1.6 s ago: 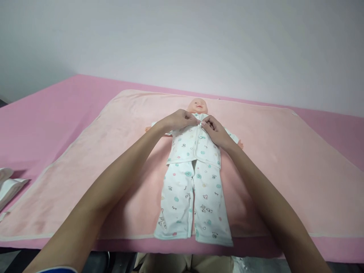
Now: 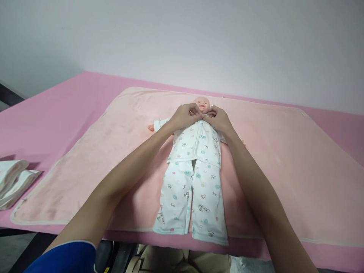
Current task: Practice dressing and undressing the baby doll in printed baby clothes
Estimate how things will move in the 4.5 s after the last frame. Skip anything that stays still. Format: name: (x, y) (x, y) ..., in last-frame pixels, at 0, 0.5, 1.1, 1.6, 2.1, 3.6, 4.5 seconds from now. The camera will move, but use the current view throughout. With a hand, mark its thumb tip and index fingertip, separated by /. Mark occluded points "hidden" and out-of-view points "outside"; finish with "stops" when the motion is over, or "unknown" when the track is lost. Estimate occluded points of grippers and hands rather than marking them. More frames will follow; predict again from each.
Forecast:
left hand: (203, 115)/(200, 117) (201, 113)/(200, 115) (198, 116)/(199, 112) (199, 113)/(197, 112) (153, 126)/(158, 121) (163, 146)/(160, 140) (162, 232)/(155, 231)
right hand: (200, 117)/(204, 115) (199, 120)/(207, 112) (201, 116)/(205, 114) (203, 114)/(206, 113) (241, 140)/(237, 136) (238, 142)/(241, 142) (194, 237)/(193, 233)

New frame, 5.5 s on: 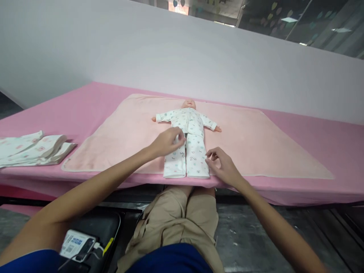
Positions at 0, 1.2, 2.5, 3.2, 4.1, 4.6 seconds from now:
left hand: (185, 139)/(182, 141) (187, 121)/(187, 123) (189, 115)/(186, 116) (189, 111)/(184, 111) stops
right hand: (207, 160)/(207, 156) (188, 121)/(192, 123) (187, 114)/(192, 116) (190, 106)/(193, 111) stops

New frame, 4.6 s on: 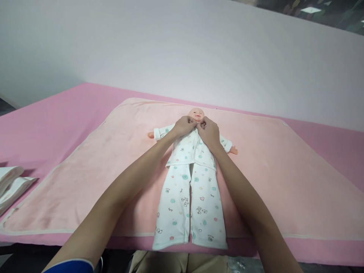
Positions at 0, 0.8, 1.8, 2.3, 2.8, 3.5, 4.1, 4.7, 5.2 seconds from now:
white printed baby shirt: (192, 146) (195, 147) (194, 150) (191, 144) (163, 149) stops
white printed baby pants: (191, 205) (191, 205) (191, 205) (191, 205) (191, 205) (195, 212) (194, 236) (192, 246) hidden
left hand: (197, 125)/(192, 126) (190, 164)/(189, 153) (160, 135)/(157, 129) (172, 125)/(166, 125) unknown
right hand: (198, 124)/(200, 126) (200, 168)/(198, 156) (224, 146)/(227, 138) (222, 128)/(221, 131) (208, 130)/(209, 130) (202, 176)/(210, 166) (202, 230)/(207, 185) (217, 223)/(213, 225) outside

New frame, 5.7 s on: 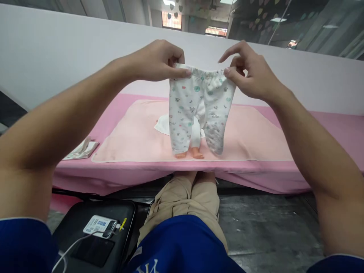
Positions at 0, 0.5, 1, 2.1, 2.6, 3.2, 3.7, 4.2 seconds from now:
baby doll with white cloth body: (197, 127) (197, 127) (197, 127) (197, 127) (197, 127) (197, 127) (197, 127) (181, 101)
white printed baby shirt: (163, 125) (163, 125) (163, 125) (163, 125) (163, 125) (163, 125) (173, 127) (171, 128)
white printed baby pants: (201, 102) (199, 103) (197, 120) (109, 107) (81, 130) (78, 129) stops
left hand: (191, 74)/(175, 76) (189, 63)/(179, 63) (216, 64)/(201, 74) (79, 75)/(81, 81) (50, 127)/(43, 131) (84, 107)/(73, 111) (176, 120)/(172, 116) (169, 120)/(171, 116)
right hand: (223, 73)/(221, 69) (221, 83)/(221, 79) (207, 90)/(219, 82) (132, 124)/(137, 127) (111, 135)/(114, 133) (137, 136)/(136, 130) (179, 117)/(180, 113) (176, 120)/(178, 111)

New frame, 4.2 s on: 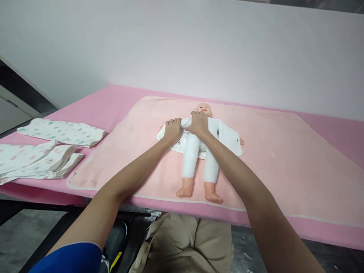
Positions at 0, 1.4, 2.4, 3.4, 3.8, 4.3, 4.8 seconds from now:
baby doll with white cloth body: (202, 136) (207, 134) (201, 134) (203, 134) (202, 135) (293, 131) (312, 146)
white printed baby shirt: (180, 140) (184, 140) (222, 143) (224, 146) stops
left hand: (179, 127)/(183, 122) (176, 114)/(172, 109) (218, 131)/(219, 118) (202, 125)/(202, 118) (180, 126)/(176, 120) (255, 124)/(247, 119) (282, 133)/(272, 129)
right hand: (188, 128)/(191, 116) (204, 121)/(204, 115) (231, 135)/(229, 128) (235, 130)/(234, 123) (227, 129)/(230, 129) (327, 121)/(328, 124) (331, 146)/(336, 139)

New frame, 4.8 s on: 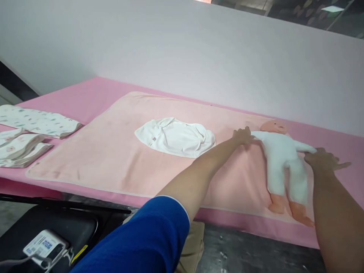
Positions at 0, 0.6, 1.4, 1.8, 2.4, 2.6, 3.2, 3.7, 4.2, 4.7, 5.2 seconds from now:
white printed baby shirt: (176, 137) (180, 138) (176, 138) (172, 146) (168, 168) (173, 166) (176, 168) (175, 171) (173, 165) (166, 141) (153, 165)
left hand: (256, 137)/(249, 133) (156, 130)/(152, 125) (165, 151)/(164, 142) (145, 157)/(147, 153) (146, 139)/(146, 136) (139, 133)/(136, 129) (172, 148)/(176, 148) (171, 143)/(167, 138) (166, 134)/(161, 133) (137, 82)/(112, 84) (156, 60)/(144, 95)
right hand: (298, 152)/(305, 146) (223, 157)/(225, 158) (179, 158)/(185, 153) (187, 165)/(186, 164) (198, 152)/(205, 152) (207, 154)/(215, 153) (152, 203)/(159, 197) (181, 161)/(184, 156) (190, 140)/(200, 144) (201, 114)/(238, 131) unknown

